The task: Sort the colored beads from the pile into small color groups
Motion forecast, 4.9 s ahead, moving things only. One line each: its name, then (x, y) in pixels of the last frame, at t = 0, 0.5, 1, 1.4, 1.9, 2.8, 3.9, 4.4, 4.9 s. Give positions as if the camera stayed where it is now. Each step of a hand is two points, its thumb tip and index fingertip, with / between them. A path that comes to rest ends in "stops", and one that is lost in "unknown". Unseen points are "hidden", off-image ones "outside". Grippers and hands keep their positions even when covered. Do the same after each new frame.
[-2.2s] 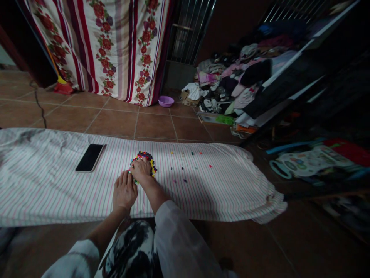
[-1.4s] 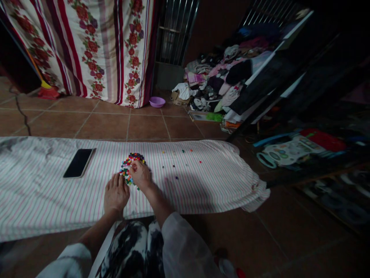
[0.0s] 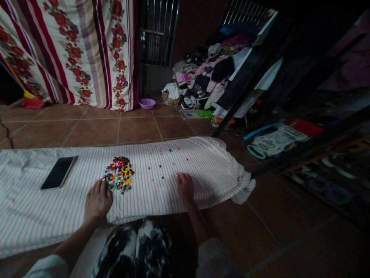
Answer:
right hand: (179, 177)/(176, 175) (179, 177)/(177, 175) (183, 177)/(182, 174) (154, 178)/(152, 175) (123, 177)/(116, 177) (114, 177)/(108, 176) (122, 173)/(115, 172) (120, 168)/(115, 165) (116, 170)/(114, 169)

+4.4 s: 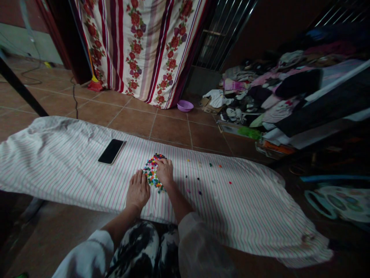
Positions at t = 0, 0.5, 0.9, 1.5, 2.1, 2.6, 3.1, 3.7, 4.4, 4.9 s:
dark brown bead: hidden hidden hidden hidden hidden hidden hidden hidden (173, 183) (233, 190)
right hand: (159, 166)/(155, 162) (155, 167)/(153, 165) (154, 167)/(152, 166) (153, 168)/(151, 166) (152, 166)/(150, 165) (152, 166)/(150, 166) (154, 173)/(152, 172) (151, 185)/(149, 184) (173, 186)/(169, 183) (236, 194)/(229, 188)

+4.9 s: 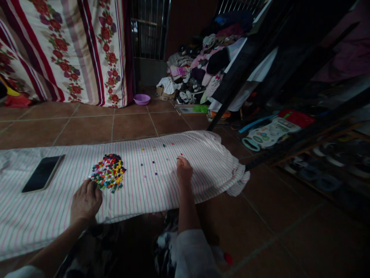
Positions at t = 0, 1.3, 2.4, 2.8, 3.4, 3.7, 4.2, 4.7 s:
dark brown bead: (177, 158) (184, 169) stops
right hand: (180, 160)/(177, 158) (187, 169)/(184, 167) (194, 167)/(192, 162) (134, 190)/(128, 187) (125, 186)/(122, 182) (123, 187)/(121, 184) (120, 186)/(122, 184) (119, 186)/(122, 184)

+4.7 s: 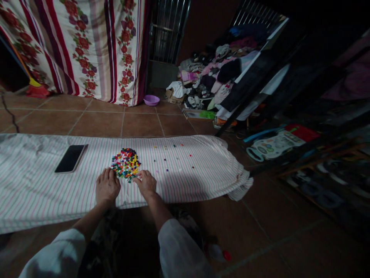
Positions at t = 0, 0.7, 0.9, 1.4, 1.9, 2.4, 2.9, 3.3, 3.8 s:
light blue bead: (133, 179) (137, 177) (138, 177) (176, 156) stops
right hand: (135, 177)/(137, 176) (137, 178)/(138, 176) (140, 177)/(140, 177) (176, 158)/(174, 156) (183, 161)/(178, 158) (178, 160)/(175, 157) (179, 160)/(176, 156) (171, 158)/(169, 154) (134, 179)/(129, 176)

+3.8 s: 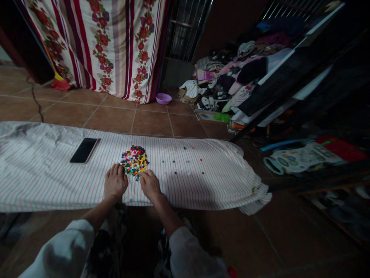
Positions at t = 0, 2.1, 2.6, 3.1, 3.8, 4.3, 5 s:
left hand: (124, 174)/(123, 167) (134, 158)/(137, 154) unknown
right hand: (142, 178)/(137, 174) (150, 175)/(146, 168) stops

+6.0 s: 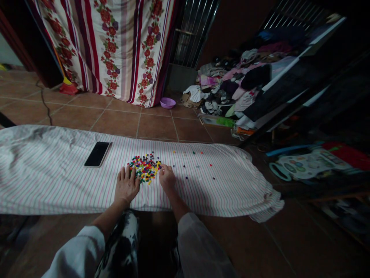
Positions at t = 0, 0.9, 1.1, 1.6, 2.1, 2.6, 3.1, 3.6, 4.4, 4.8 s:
black bead: hidden (160, 169) (160, 167) (162, 168) (173, 164) (186, 164) stops
right hand: (164, 171)/(161, 166) (162, 170)/(161, 167) (161, 170)/(161, 168) (163, 172)/(162, 170) (172, 165)/(170, 163) (186, 166)/(183, 163) (184, 169)/(181, 166) (185, 167)/(181, 165) (164, 164)/(160, 163) (157, 167)/(153, 165)

